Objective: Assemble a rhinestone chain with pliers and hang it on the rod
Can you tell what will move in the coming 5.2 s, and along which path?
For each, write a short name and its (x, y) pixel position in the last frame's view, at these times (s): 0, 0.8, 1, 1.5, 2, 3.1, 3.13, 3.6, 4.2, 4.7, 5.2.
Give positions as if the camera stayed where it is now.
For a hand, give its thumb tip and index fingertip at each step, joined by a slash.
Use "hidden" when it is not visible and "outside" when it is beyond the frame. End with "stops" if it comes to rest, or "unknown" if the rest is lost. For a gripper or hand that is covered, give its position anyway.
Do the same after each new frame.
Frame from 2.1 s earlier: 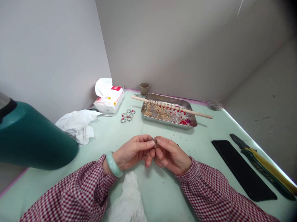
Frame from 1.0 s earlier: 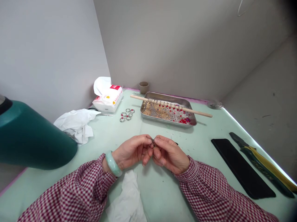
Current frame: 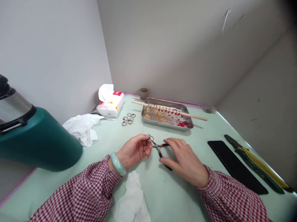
black-handled needle-nose pliers: (161, 149) (161, 141) (162, 142) (160, 145) (162, 144) (162, 143) (162, 143) (163, 141) (161, 143) (161, 143) (162, 147)
right hand: (162, 157)/(164, 141) (164, 147)/(159, 140) (164, 149)/(160, 140) (164, 150)/(159, 140) (163, 148)/(160, 142) (164, 148)/(161, 141) (164, 148)/(161, 141) (164, 147)/(162, 140) (163, 148)/(161, 140) (164, 147)/(160, 138) (163, 147)/(156, 151)

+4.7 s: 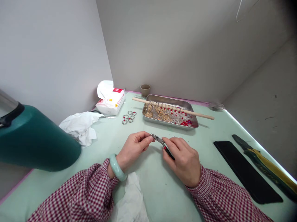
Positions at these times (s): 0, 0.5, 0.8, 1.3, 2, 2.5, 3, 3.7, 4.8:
black-handled needle-nose pliers: (163, 144) (164, 148) (165, 146) (167, 143) (167, 143) (166, 145) (165, 143) (167, 147) (169, 149)
right hand: (166, 148)/(162, 139) (165, 149)/(157, 152) (166, 148)/(162, 143) (167, 148)/(163, 141) (169, 149)/(164, 141) (168, 150)/(165, 141) (167, 147)/(165, 138) (169, 144)/(160, 149) (171, 146)/(162, 152)

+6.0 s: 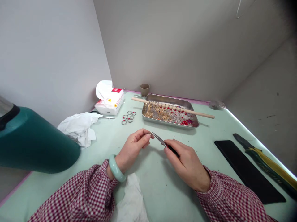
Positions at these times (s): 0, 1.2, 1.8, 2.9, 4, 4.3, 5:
black-handled needle-nose pliers: (165, 145) (159, 145) (161, 142) (164, 145) (163, 144) (163, 143) (176, 147)
small metal rhinestone ring piece: (152, 135) hidden (150, 137) (153, 139) (153, 137) (152, 137) (159, 137)
left hand: (151, 135)/(154, 138) (148, 142)/(149, 147) (150, 137)/(152, 139) (153, 140)/(155, 145) (152, 138)/(156, 143) (152, 137)/(154, 142) (158, 137)/(162, 138)

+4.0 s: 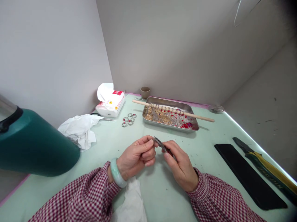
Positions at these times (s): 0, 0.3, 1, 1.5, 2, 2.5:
black-handled needle-nose pliers: (164, 147) (163, 147) (176, 150) stops
small metal rhinestone ring piece: (154, 141) (153, 140) (160, 140) (164, 144) (161, 145) (160, 143)
left hand: (153, 141)/(157, 146) (153, 140)/(155, 145) (159, 140)/(162, 141) (167, 141)/(169, 142) (161, 137)/(164, 141) (160, 137)/(164, 141)
right hand: (166, 153)/(160, 149) (165, 152)/(159, 149) (166, 154)/(163, 144) (164, 151)/(161, 155) (165, 151)/(161, 154) (164, 146)/(161, 155)

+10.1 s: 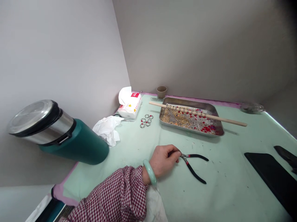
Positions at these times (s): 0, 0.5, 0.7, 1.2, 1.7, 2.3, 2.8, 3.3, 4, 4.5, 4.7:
small metal rhinestone ring piece: hidden hidden hidden (194, 164) (190, 160) (187, 158) (188, 158) (189, 157) (186, 156) (182, 154) (179, 154)
left hand: (180, 153)/(183, 157) (180, 153)/(183, 157) (180, 153)/(182, 157) (190, 168)/(194, 166) (189, 162)/(189, 163) (187, 157)/(187, 160) (185, 157)/(188, 158) (189, 161)/(187, 164) (182, 151)/(183, 154) (174, 145)/(183, 153) (174, 145)/(180, 155)

